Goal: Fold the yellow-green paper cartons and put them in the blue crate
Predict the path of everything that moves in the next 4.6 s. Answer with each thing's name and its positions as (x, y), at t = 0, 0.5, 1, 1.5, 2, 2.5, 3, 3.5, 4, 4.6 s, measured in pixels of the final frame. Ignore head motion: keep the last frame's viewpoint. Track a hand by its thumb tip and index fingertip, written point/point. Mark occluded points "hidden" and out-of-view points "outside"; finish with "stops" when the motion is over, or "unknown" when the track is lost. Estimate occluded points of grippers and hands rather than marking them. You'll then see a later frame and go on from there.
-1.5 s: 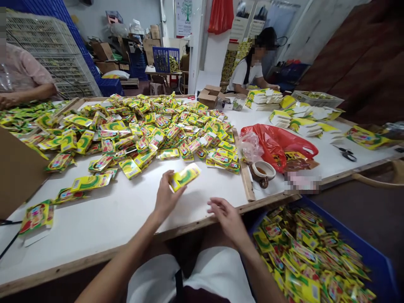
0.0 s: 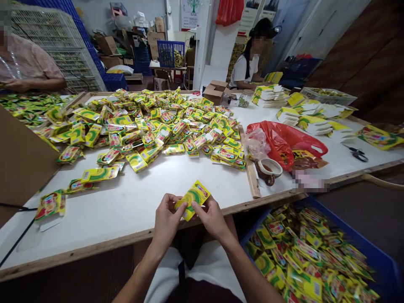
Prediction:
yellow-green paper carton: (193, 199) (193, 200) (181, 196) (182, 204) (181, 207) (182, 207) hidden hidden hidden hidden
yellow-green paper carton: (136, 162) (136, 162) (136, 162) (136, 162) (136, 162) (136, 162) (130, 156) (178, 199) (182, 201) (181, 204)
left hand: (187, 203)/(178, 203) (182, 202)/(182, 204) (186, 203)/(185, 195) (180, 204)/(181, 194) (178, 197)/(181, 193) (180, 198)/(182, 196) (146, 158)/(129, 154) (171, 196)/(167, 189) (180, 203)/(182, 188) (179, 197)/(177, 191)
right hand: (192, 202)/(192, 198) (190, 202)/(187, 198) (189, 199)/(185, 190) (187, 195)/(184, 193) (185, 194)/(181, 193) (182, 194)/(180, 194) (253, 205)/(252, 205) (189, 195)/(191, 188) (188, 194)/(181, 191) (188, 193)/(186, 191)

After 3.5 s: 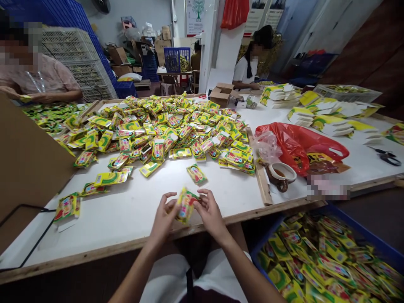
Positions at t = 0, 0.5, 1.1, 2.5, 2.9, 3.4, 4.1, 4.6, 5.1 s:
yellow-green paper carton: (186, 205) (190, 208) (188, 210) (190, 213) hidden hidden hidden hidden hidden
yellow-green paper carton: (112, 178) (112, 178) (112, 178) (112, 178) (113, 177) (186, 207) (185, 211) stops
left hand: (178, 202)/(174, 194) (188, 210)/(189, 194) (186, 203)/(184, 196) (189, 205)/(193, 202) (118, 184)/(114, 174) (186, 208)/(181, 195) (181, 202)/(180, 193) (182, 199)/(184, 198) (182, 210)/(176, 204)
right hand: (196, 202)/(198, 194) (195, 200)/(188, 197) (195, 199)/(193, 197) (192, 202)/(190, 201) (272, 204)/(274, 205) (194, 203)/(195, 193) (188, 200)/(183, 198) (186, 196)/(184, 199) (190, 213)/(189, 199)

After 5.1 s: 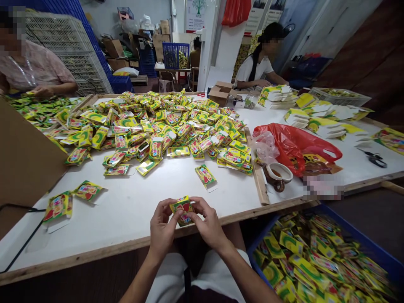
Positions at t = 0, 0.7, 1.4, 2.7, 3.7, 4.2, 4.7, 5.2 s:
yellow-green paper carton: (205, 176) (208, 177) (198, 204) (227, 210) hidden hidden hidden hidden
yellow-green paper carton: (147, 166) (147, 166) (147, 166) (147, 166) (191, 209) (192, 210) (192, 212) hidden
left hand: (182, 211)/(175, 204) (199, 182)/(215, 169) (197, 203)/(189, 189) (183, 190)/(183, 185) (189, 201)/(191, 198) (192, 197)/(192, 196) (191, 202)/(194, 201) (166, 160)/(152, 155)
right hand: (189, 214)/(189, 199) (288, 234)/(283, 219) (206, 200)/(207, 191) (236, 202)/(230, 202) (200, 197)/(195, 197) (195, 197)/(193, 195) (193, 199)/(191, 201) (247, 214)/(244, 215)

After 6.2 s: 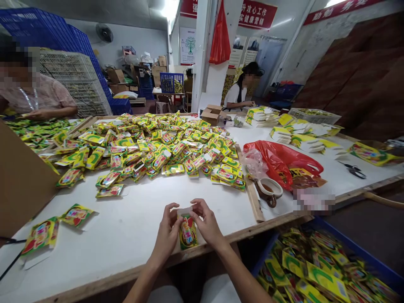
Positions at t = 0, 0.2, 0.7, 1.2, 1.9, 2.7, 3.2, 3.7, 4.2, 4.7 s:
yellow-green paper carton: (110, 192) (110, 192) (110, 192) (114, 191) (179, 215) (185, 232) (185, 234) (185, 235) hidden hidden
yellow-green paper carton: (78, 216) (78, 216) (78, 216) (78, 216) (78, 216) (78, 216) (78, 216) (78, 216) (81, 214) (168, 228)
left hand: (183, 216)/(186, 209) (185, 220)/(188, 217) (187, 221)/(190, 218) (126, 190)/(102, 185) (178, 222)/(180, 218) (181, 226)/(183, 220) (182, 225)/(185, 222) (182, 224)/(185, 221) (95, 212)/(86, 209) (163, 221)/(163, 220)
right hand: (192, 212)/(189, 209) (189, 217)/(186, 218) (188, 218)/(185, 219) (277, 236)/(275, 235) (182, 226)/(180, 216) (190, 220)/(186, 218) (187, 221)/(184, 220) (185, 220)/(182, 221) unknown

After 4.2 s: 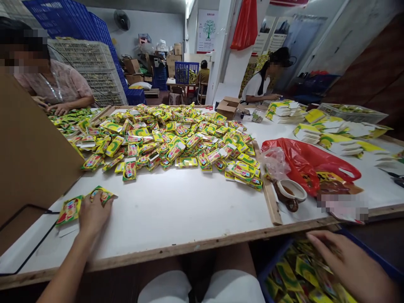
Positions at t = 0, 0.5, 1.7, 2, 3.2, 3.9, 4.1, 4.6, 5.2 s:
yellow-green paper carton: (102, 196) (182, 220) (200, 225) (202, 228) hidden hidden hidden hidden hidden
yellow-green paper carton: hidden hidden hidden hidden (212, 211) (213, 222) (212, 221) (213, 224) hidden
left hand: (115, 196)/(107, 193) (178, 212)/(177, 210) (197, 212)/(199, 211) (195, 221)/(199, 216) (208, 217)/(199, 197) (210, 215)/(208, 209) (209, 211)/(206, 208) (208, 215)/(209, 212) (193, 169)/(189, 158)

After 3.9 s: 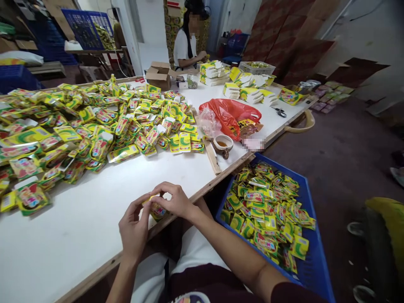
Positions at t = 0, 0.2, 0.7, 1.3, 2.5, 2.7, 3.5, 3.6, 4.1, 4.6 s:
yellow-green paper carton: (124, 153) (124, 153) (124, 153) (125, 155) (155, 212) (155, 211) (156, 209) (155, 210) (155, 212) (179, 200)
left hand: (150, 203)/(150, 198) (149, 201)/(148, 197) (149, 204)/(152, 200) (131, 161)/(123, 151) (149, 209)/(150, 204) (147, 206)/(147, 202) (150, 208)/(152, 201) (149, 209)/(151, 202) (148, 211)/(150, 204) (147, 206)/(146, 194)
right hand: (152, 199)/(150, 197) (152, 195)/(150, 195) (152, 198)/(152, 199) (227, 189)/(225, 189) (152, 206)/(150, 203) (152, 199)/(149, 200) (158, 201)/(155, 203) (157, 202)/(155, 204) (155, 202)/(155, 203) (188, 195)/(185, 196)

